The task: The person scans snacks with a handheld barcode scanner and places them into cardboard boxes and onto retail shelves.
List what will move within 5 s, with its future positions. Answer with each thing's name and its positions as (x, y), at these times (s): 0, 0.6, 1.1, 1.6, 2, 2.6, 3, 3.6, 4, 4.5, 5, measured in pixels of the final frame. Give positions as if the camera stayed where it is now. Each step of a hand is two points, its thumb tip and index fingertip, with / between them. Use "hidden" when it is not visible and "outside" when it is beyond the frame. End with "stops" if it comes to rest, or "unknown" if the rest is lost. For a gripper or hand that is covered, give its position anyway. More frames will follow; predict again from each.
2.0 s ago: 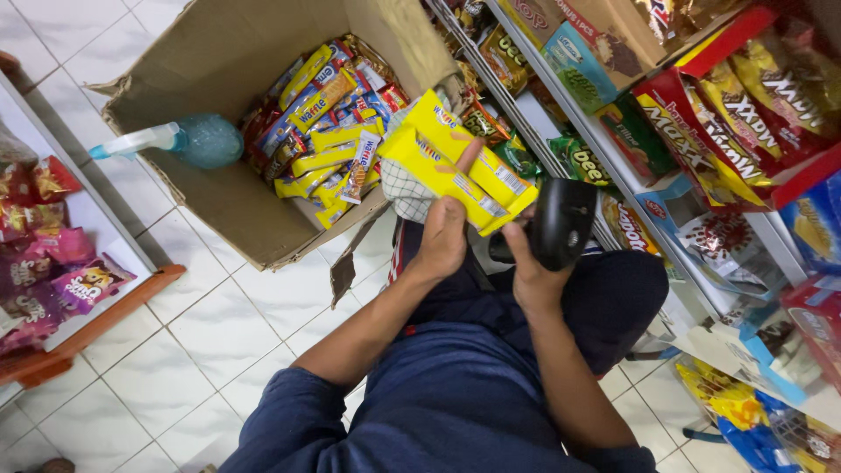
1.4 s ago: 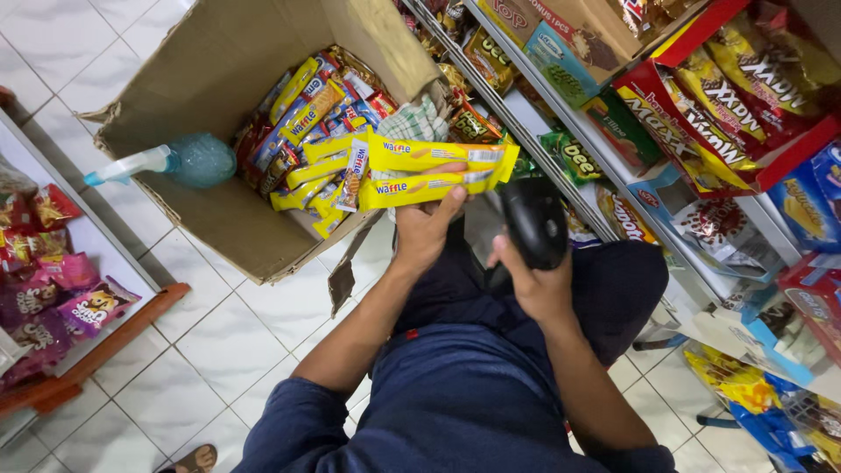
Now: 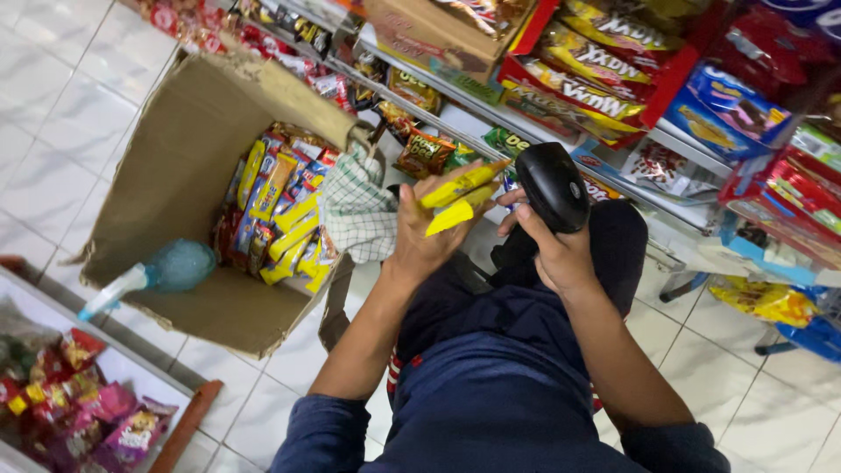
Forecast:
black handheld barcode scanner: (551, 191) (615, 206) outside outside outside outside outside outside outside outside outside
pair of yellow Waffle packets: (463, 194) (576, 223) outside outside outside outside outside outside outside outside outside
left hand: (491, 206)/(413, 186) (569, 235)/(602, 208) (709, 277)/(785, 257) outside outside outside outside outside outside outside outside
right hand: (518, 210)/(521, 177) (575, 239)/(591, 195) (762, 246)/(837, 187) outside outside outside outside outside outside outside outside

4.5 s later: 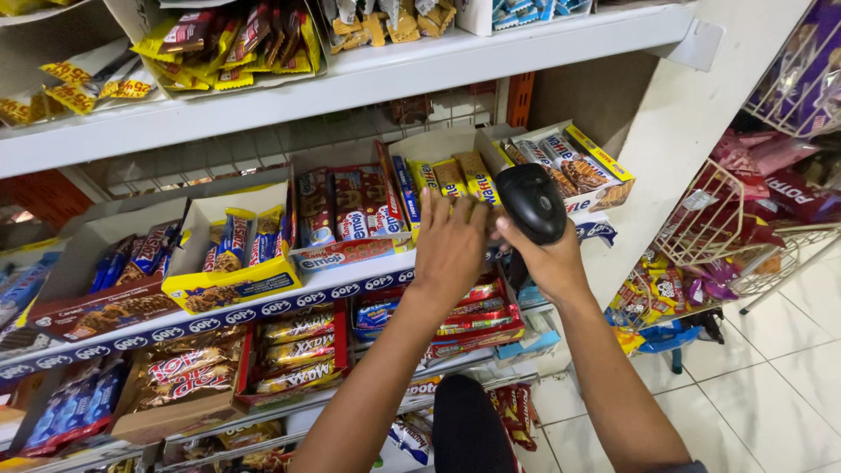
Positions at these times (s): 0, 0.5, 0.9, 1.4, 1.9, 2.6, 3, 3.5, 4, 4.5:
black handheld barcode scanner: (531, 205) (509, 266) (412, 350) (315, 435) outside outside outside outside outside outside
pair of yellow Waffle packets: (463, 180) (444, 193) hidden hidden hidden hidden hidden hidden hidden hidden
left hand: (480, 234)/(485, 205) (446, 303)/(447, 271) (355, 385)/(351, 362) outside outside outside outside outside outside outside
right hand: (501, 225)/(503, 213) (476, 288)/(474, 262) (387, 383)/(386, 346) (298, 472)/(291, 442) outside outside outside outside outside outside

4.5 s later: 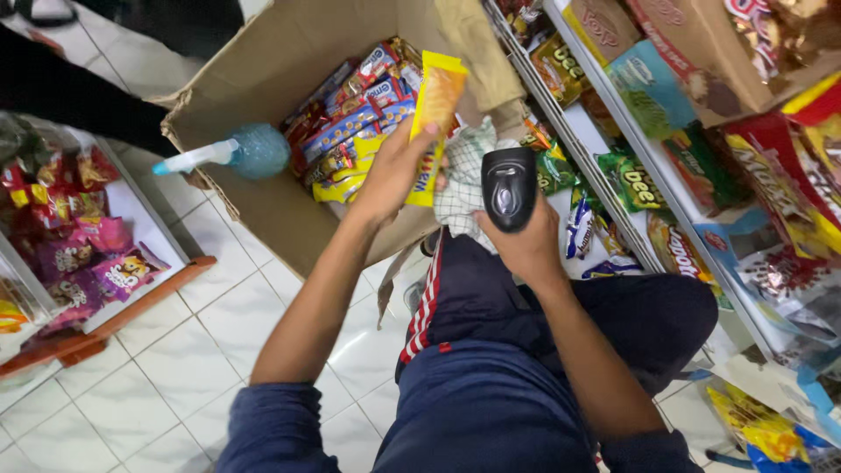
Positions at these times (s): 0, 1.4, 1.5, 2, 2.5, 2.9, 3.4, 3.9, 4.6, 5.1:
black handheld barcode scanner: (509, 188) (606, 287) (618, 286) (623, 289) (612, 294) (629, 307) (587, 266) (542, 171) (665, 262) (709, 331)
green and white checked cloth: (465, 181) (573, 252) (579, 248) (587, 249) (632, 236) (620, 240) (542, 237) (500, 174) (486, 177) (486, 177)
pair of yellow Waffle packets: (435, 127) (598, 195) (602, 200) (581, 205) (589, 199) (597, 206) (513, 214) (456, 206) (576, 258) (628, 324)
left hand: (434, 127)/(447, 124) (591, 227)/(592, 203) (590, 226)/(591, 206) (571, 226)/(571, 205) (556, 212)/(589, 217) (576, 226)/(584, 219) (500, 201)/(505, 196) (409, 182)/(455, 179) (577, 264)/(576, 229) (614, 338)/(626, 306)
right hand: (475, 215)/(500, 182) (561, 296)/(604, 267) (563, 288)/(600, 267) (572, 288)/(618, 265) (579, 285)/(619, 266) (589, 296)/(642, 270) (562, 281)/(609, 241) (508, 199)/(543, 153) (603, 257)/(638, 238) (653, 313)/(684, 310)

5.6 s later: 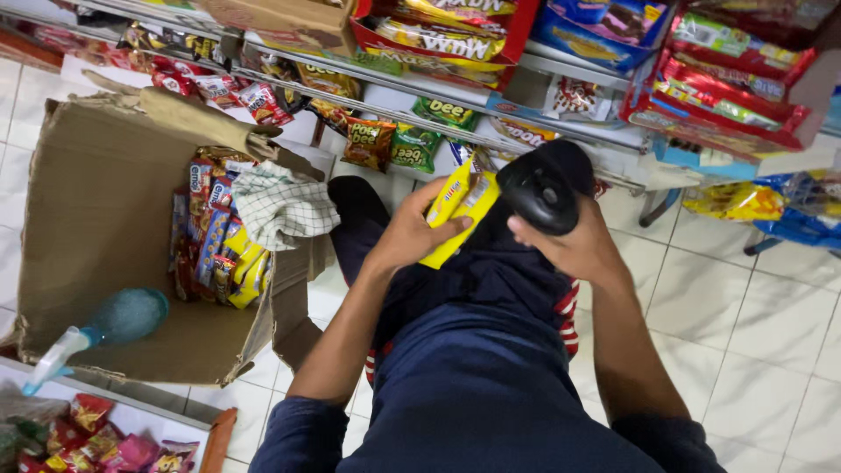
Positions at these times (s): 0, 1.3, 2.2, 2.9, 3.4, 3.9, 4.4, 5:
black handheld barcode scanner: (537, 193) (598, 174) (489, 175) (453, 191) (505, 166) (621, 126) (791, 105) outside
pair of yellow Waffle packets: (460, 210) (515, 185) (378, 170) (343, 181) (393, 192) (533, 173) (711, 117) outside
left hand: (469, 226)/(470, 185) (483, 184)/(488, 183) (394, 177)/(353, 159) (361, 182)/(351, 162) (426, 198)/(394, 174) (537, 208)/(546, 174) (626, 190)/(695, 155) (830, 161)/outside
right hand: (516, 227)/(520, 210) (547, 183)/(570, 164) (450, 200)/(461, 171) (431, 221)/(430, 210) (470, 197)/(469, 166) (556, 164)/(587, 105) (683, 138)/(737, 53) outside

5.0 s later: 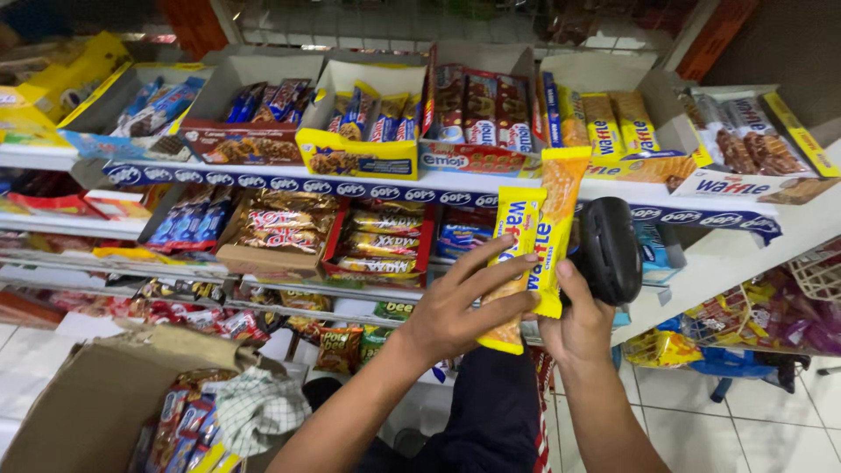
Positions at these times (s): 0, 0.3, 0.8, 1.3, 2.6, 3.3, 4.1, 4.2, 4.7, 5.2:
black handheld barcode scanner: (610, 250) (660, 216) (687, 159) (674, 138) (692, 138) (523, 239) (126, 412) (112, 432) (193, 443) (193, 441)
pair of yellow Waffle packets: (534, 250) (584, 203) (601, 147) (600, 143) (637, 81) (570, 92) hidden hidden hidden hidden
left hand: (519, 310)/(529, 295) (560, 274)/(580, 246) (557, 225)/(601, 190) (588, 204)/(596, 166) (622, 159)/(627, 134) (474, 250)/(473, 222) (104, 441)/(99, 430) (127, 439)/(120, 433) (221, 440)/(205, 431) (234, 422)/(206, 410)
right hand: (561, 267)/(571, 230) (616, 224)/(615, 196) (622, 162)/(661, 136) (630, 149)/(637, 131) (648, 152)/(667, 141) (484, 248)/(488, 235) (147, 419)/(110, 409) (140, 431)/(98, 426) (218, 422)/(185, 435) (210, 427)/(188, 435)

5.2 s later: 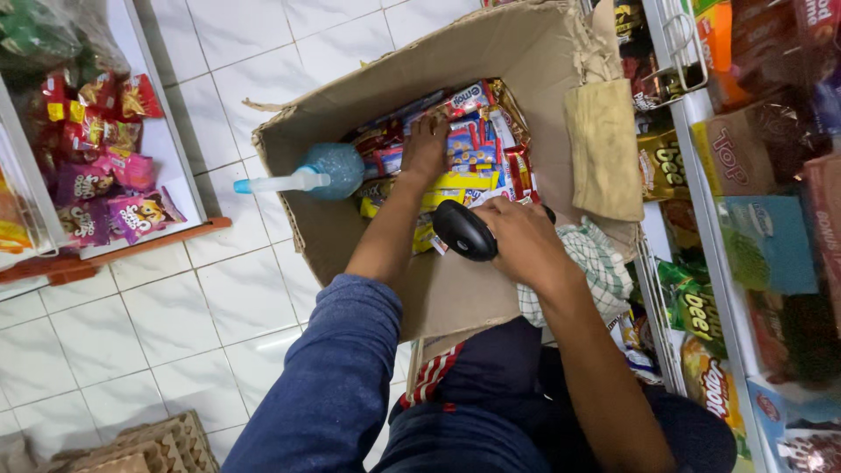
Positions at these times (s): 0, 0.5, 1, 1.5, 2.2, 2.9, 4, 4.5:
black handheld barcode scanner: (465, 230) (467, 227) (491, 209) (669, 275) outside outside outside outside
green and white checked cloth: (589, 269) (589, 269) (607, 279) (576, 295) (730, 399) outside outside outside
blue and red snack packets: (427, 152) (426, 160) (433, 157) (541, 260) outside outside outside outside
left hand: (446, 160)/(444, 120) (469, 176)/(463, 134) (482, 157)/(485, 137) (574, 167)/(558, 133) (723, 421)/(739, 353) outside outside (708, 447)/(704, 472)
right hand: (488, 242)/(467, 219) (490, 239)/(470, 216) (499, 227)/(506, 191) (602, 283)/(672, 263) (693, 467)/outside outside outside outside

